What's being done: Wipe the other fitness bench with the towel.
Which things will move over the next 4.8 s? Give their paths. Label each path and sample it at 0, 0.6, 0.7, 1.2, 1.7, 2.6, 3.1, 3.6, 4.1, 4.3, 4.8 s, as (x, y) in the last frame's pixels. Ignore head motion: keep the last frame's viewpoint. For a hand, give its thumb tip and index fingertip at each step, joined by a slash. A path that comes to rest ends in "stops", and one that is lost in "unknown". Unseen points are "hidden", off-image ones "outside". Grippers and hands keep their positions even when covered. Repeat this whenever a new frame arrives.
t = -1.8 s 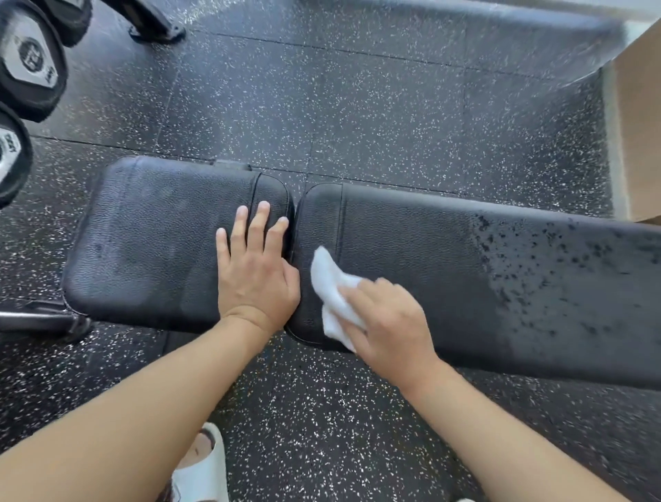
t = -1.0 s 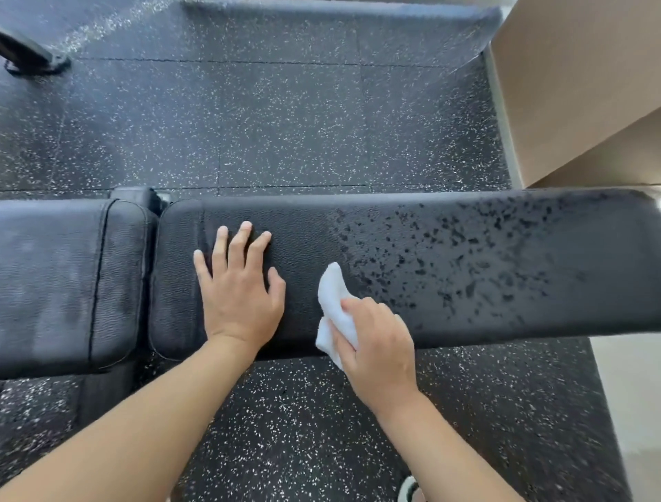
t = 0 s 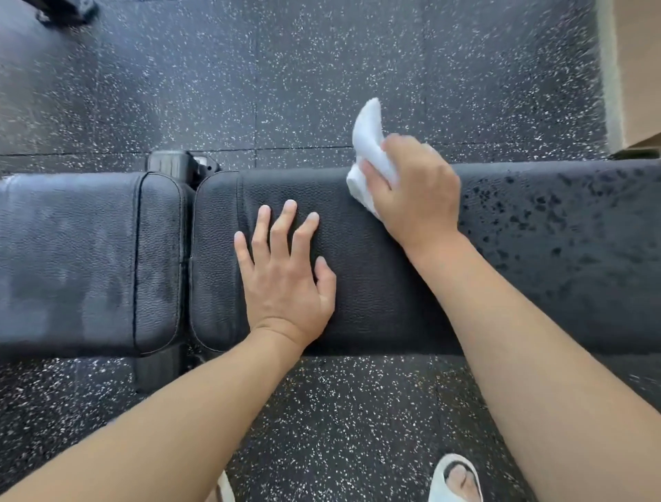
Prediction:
white towel: (369, 155) (385, 208) (395, 131) (383, 285) (397, 259) (444, 302) (461, 179) (452, 300) (479, 137) (486, 173) (512, 136)
left hand: (318, 261)/(308, 217) (318, 260)/(306, 219) (319, 260)/(307, 218) (318, 261)/(306, 219) (318, 261)/(306, 219) (319, 260)/(306, 220) (322, 260)/(309, 220) (409, 261)/(418, 212) (426, 259)/(426, 211) stops
right hand: (369, 158)/(389, 163) (391, 218)/(403, 216) (401, 130)/(414, 119) (393, 291)/(395, 288) (407, 268)/(414, 266) (454, 308)/(463, 317) (466, 181)/(477, 188) (462, 314)/(471, 307) (487, 133)/(501, 121) (489, 176)/(504, 172) (518, 136)/(531, 120)

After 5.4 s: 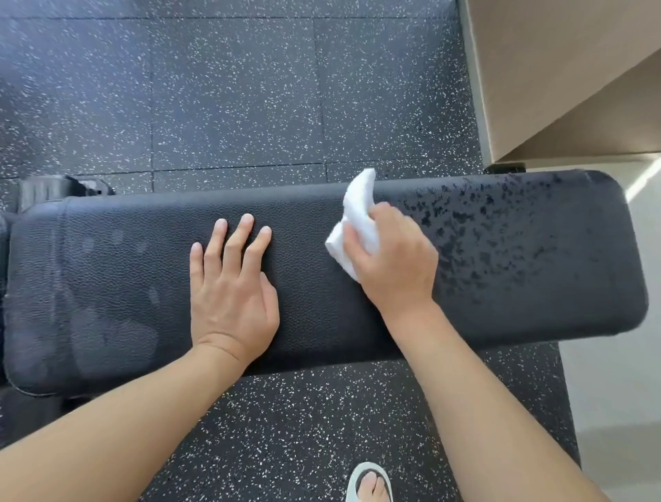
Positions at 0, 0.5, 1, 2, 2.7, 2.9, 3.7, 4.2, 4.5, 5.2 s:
white towel: (355, 220) (351, 279) (280, 178) (423, 277) (410, 315) (407, 210) (475, 300) (291, 328) (199, 339) (484, 309)
left hand: (259, 276)/(258, 228) (259, 275)/(257, 229) (260, 276)/(258, 228) (350, 291)/(345, 250) (347, 292)/(342, 249) (347, 292)/(343, 248) (349, 293)/(344, 250) (213, 316)/(235, 279) (134, 327)/(152, 289) (429, 276)/(436, 241)
right hand: (353, 221)/(375, 233) (352, 277)/(372, 290) (281, 177)/(304, 185) (426, 274)/(448, 285) (414, 319)/(438, 322) (409, 210)/(418, 206) (477, 295)/(498, 314) (294, 331)/(315, 340) (204, 345)/(226, 349) (489, 311)/(503, 320)

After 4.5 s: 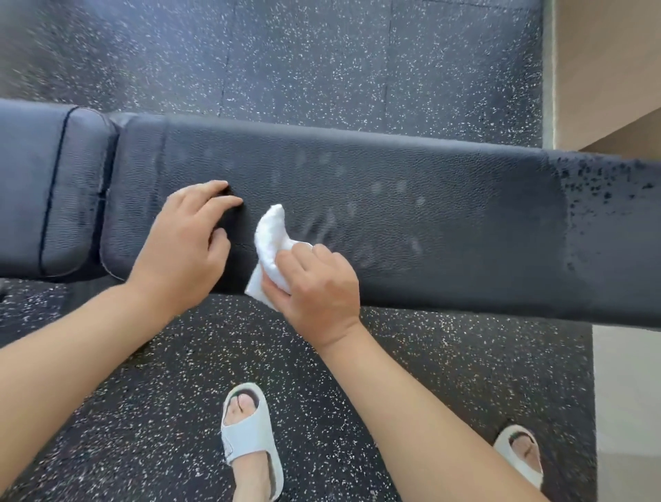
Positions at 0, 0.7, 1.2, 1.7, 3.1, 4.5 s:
white towel: (271, 254) (543, 280) (549, 261) (544, 134) (545, 133) (479, 121)
left hand: (215, 234)/(234, 204) (495, 236)/(505, 205) (516, 227)/(518, 188) (514, 225)/(510, 182) stops
right hand: (274, 259)/(292, 268) (548, 283)/(560, 295) (550, 261)/(565, 278) (547, 136)/(554, 133) (544, 137)/(567, 110) (482, 119)/(489, 127)

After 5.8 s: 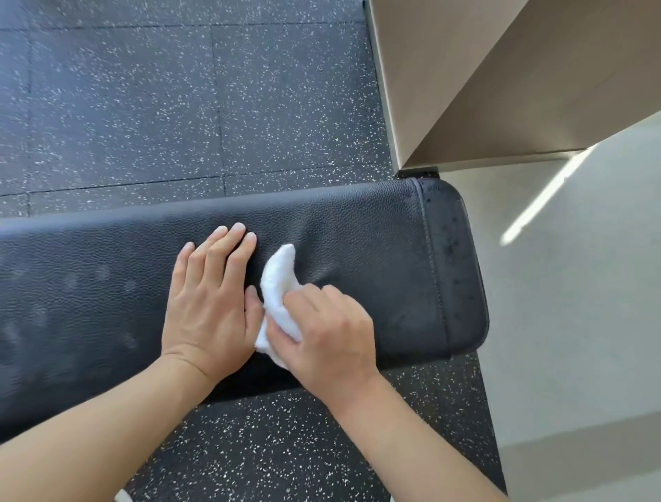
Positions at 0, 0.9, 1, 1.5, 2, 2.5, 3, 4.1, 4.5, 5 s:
white towel: (280, 302) (347, 219) (313, 234) (85, 326) outside (120, 339) (398, 324) (426, 311) (408, 179) (425, 283)
left hand: (248, 286)/(242, 236) (252, 287)/(246, 237) (250, 288)/(245, 240) (60, 379)/(76, 318) outside (81, 396)/(100, 334) (360, 326)/(364, 277) (375, 279)/(379, 236) stops
right hand: (275, 311)/(296, 321) (347, 218)/(362, 231) (306, 235)/(325, 244) (83, 344)/(109, 336) outside (120, 345)/(143, 333) (401, 331)/(411, 328) (427, 310)/(449, 323) (406, 182)/(420, 182) (427, 286)/(443, 296)

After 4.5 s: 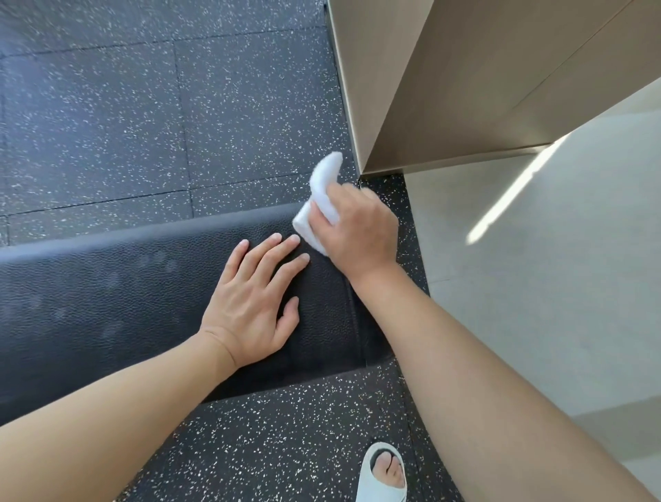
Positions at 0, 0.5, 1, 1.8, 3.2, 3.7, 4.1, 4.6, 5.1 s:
white towel: (321, 200) (338, 298) (306, 290) (259, 371) (268, 294) (327, 168) (352, 280) (320, 427) hidden
left hand: (293, 296)/(298, 254) (294, 297)/(300, 256) (226, 349)/(245, 306) (227, 290)/(232, 245) (219, 291)/(218, 256) (222, 290)/(219, 255) (220, 293)/(222, 256) (161, 482)/(188, 411) unknown
right hand: (318, 203)/(335, 201) (340, 301)/(354, 310) (297, 298)/(317, 294) (275, 367)/(287, 318) (274, 295)/(282, 287) (330, 164)/(344, 176) (348, 280)/(360, 292) (333, 407)/(351, 449) unknown

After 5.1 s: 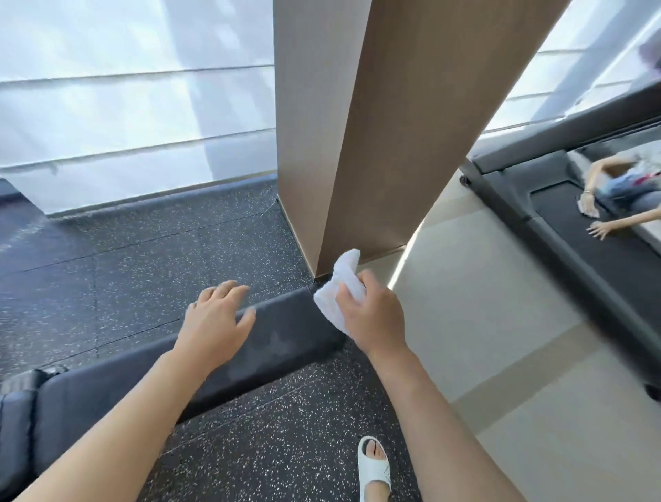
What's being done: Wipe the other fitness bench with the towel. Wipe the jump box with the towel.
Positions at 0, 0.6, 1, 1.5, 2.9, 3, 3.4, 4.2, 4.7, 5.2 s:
white towel: (342, 288) (371, 207) (393, 130) (411, 120) hidden hidden hidden hidden hidden hidden
left hand: (250, 309)/(244, 289) (243, 201)/(236, 158) (273, 146)/(243, 94) (302, 162)/(256, 102) unknown
right hand: (344, 286)/(357, 298) (379, 198)/(393, 218) (399, 119)/(416, 135) (418, 102)/(423, 118) unknown

